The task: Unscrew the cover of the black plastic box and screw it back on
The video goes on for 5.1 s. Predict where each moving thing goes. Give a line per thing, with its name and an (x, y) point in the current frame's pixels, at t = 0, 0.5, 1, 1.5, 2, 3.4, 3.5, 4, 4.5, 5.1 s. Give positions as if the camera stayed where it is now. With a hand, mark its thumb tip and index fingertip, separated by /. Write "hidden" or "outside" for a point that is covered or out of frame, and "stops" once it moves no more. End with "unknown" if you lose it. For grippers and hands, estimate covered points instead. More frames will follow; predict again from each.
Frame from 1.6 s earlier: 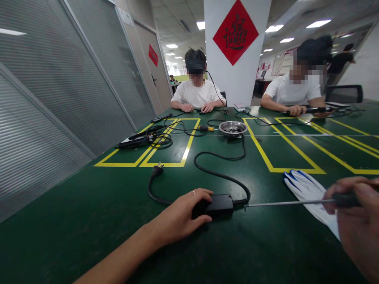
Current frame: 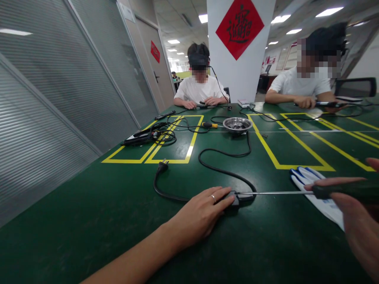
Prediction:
green-handled screwdriver: (320, 192) (321, 191) (289, 145) (266, 146) (275, 146) (289, 127) (305, 121) (248, 153) (241, 155) (215, 169)
black plastic box cover: (232, 200) (232, 198) (231, 199) (232, 199) (232, 199) (226, 198) (222, 198) stops
black plastic box base: (232, 207) (232, 206) (232, 206) (233, 206) (232, 206) (227, 207) (224, 207) stops
left hand: (222, 212)/(239, 199) (219, 213)/(239, 199) (220, 213)/(239, 199) (221, 213)/(239, 200) (221, 213)/(240, 200) (224, 211)/(232, 190) (221, 210)/(225, 189) (220, 214)/(222, 193) (221, 215)/(222, 193) (221, 215)/(221, 197)
right hand: (325, 194)/(367, 163) (319, 192)/(366, 149) (277, 162)/(320, 83) (276, 140)/(274, 94) (274, 142)/(279, 92) (298, 130)/(322, 66) (309, 122)/(351, 48) (258, 153)/(267, 100) (250, 161)/(249, 105) (212, 170)/(224, 111)

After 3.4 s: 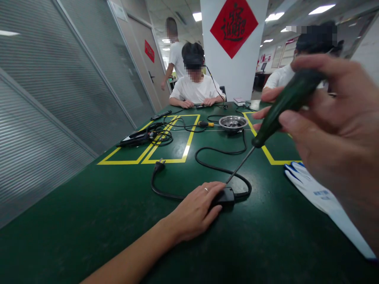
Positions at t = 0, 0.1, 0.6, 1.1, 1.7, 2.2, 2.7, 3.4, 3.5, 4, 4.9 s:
green-handled screwdriver: (273, 122) (286, 116) (234, 148) (226, 149) (196, 161) (205, 160) (229, 150) (257, 185) (257, 184) (276, 204) (234, 143)
black plastic box cover: (221, 194) (218, 194) (218, 196) (218, 196) (218, 196) (218, 197) (217, 197) (193, 189) (192, 189) (194, 190) (205, 198)
black plastic box base: (222, 203) (219, 203) (219, 205) (219, 206) (219, 206) (219, 206) (218, 206) (195, 197) (195, 197) (196, 198) (205, 206)
circuit board with black power cord: (219, 197) (217, 197) (218, 199) (218, 199) (217, 200) (217, 200) (216, 200) (192, 192) (191, 192) (193, 192) (201, 200)
left hand: (220, 207)/(227, 186) (217, 206)/(221, 185) (216, 209)/(218, 189) (217, 210)/(218, 190) (217, 211)/(217, 193) (217, 211)/(217, 191) (216, 211)/(217, 191) (199, 199)/(200, 185) (197, 199)/(199, 186) (197, 199)/(198, 187) (213, 211)/(212, 191)
right hand: (282, 125)/(299, 64) (290, 117)/(321, 47) (246, 148)/(249, 97) (237, 155)/(232, 102) (198, 164)/(208, 108) (219, 157)/(208, 105) (246, 148)/(253, 72) (255, 189)/(256, 175) (250, 190)/(252, 175) (218, 192)/(210, 190) (242, 149)/(272, 79)

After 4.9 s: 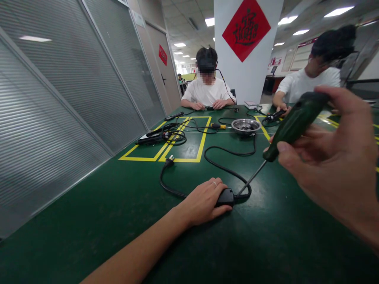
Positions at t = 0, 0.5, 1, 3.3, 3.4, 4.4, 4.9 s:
green-handled screwdriver: (280, 144) (261, 145) (254, 145) (320, 150) (307, 157) (326, 208) (326, 208)
black plastic box cover: (223, 196) (224, 196) (225, 196) (214, 188) (215, 187) (245, 209) (287, 195)
black plastic box base: (224, 204) (224, 203) (225, 203) (214, 196) (215, 196) (220, 194) (218, 196)
circuit board with black power cord: (220, 199) (221, 198) (221, 198) (212, 191) (212, 191) (220, 188) (219, 189)
left hand: (232, 210)/(230, 191) (233, 208)/(229, 191) (233, 208)/(230, 192) (219, 200)/(218, 185) (219, 199)/(219, 184) (260, 239)/(248, 194) (217, 198)/(216, 182)
right hand: (275, 150)/(313, 88) (255, 150)/(280, 101) (258, 145)/(254, 100) (305, 145)/(331, 80) (288, 164)/(295, 127) (265, 209)/(256, 190) (291, 179)/(278, 180)

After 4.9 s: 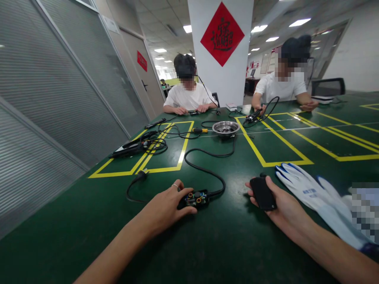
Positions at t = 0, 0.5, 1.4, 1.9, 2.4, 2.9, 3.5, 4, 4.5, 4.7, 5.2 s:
black plastic box cover: (262, 193) (250, 174) (250, 189) stops
black plastic box base: (195, 205) (195, 200) (217, 210) (222, 220) stops
circuit board with black power cord: (195, 198) (184, 180) (184, 177) (193, 184) (200, 191) (203, 198) (215, 205) (218, 200) (219, 208) (219, 209) (217, 210)
left hand: (194, 208)/(195, 190) (186, 184)/(183, 177) (185, 181)/(182, 174) (193, 189)/(190, 181) (199, 198)/(197, 187) (202, 212)/(200, 194) (207, 221)/(208, 201) (194, 212)/(201, 204) (196, 222)/(201, 219) stops
right hand: (263, 179)/(253, 180) (250, 179)/(247, 170) (227, 221)/(216, 209) (244, 237)/(233, 205) (249, 216)/(243, 207) (253, 213)/(245, 193) (257, 216)/(243, 203) (258, 212)/(250, 199) (256, 216)/(247, 208) (258, 218)/(248, 210) (257, 217)/(244, 213)

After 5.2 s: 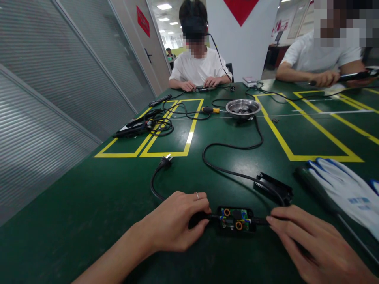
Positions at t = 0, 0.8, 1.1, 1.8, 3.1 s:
black plastic box cover: (274, 189) (274, 189) (274, 189) (278, 189) (237, 216)
left hand: (203, 222)/(210, 219) (224, 239)/(228, 208) (220, 235)/(232, 207) (218, 235)/(245, 219) (234, 231)/(249, 204)
right hand: (287, 232)/(269, 224) (275, 232)/(265, 224) (274, 230)/(264, 226) (283, 204)/(276, 190) (310, 209)/(309, 190)

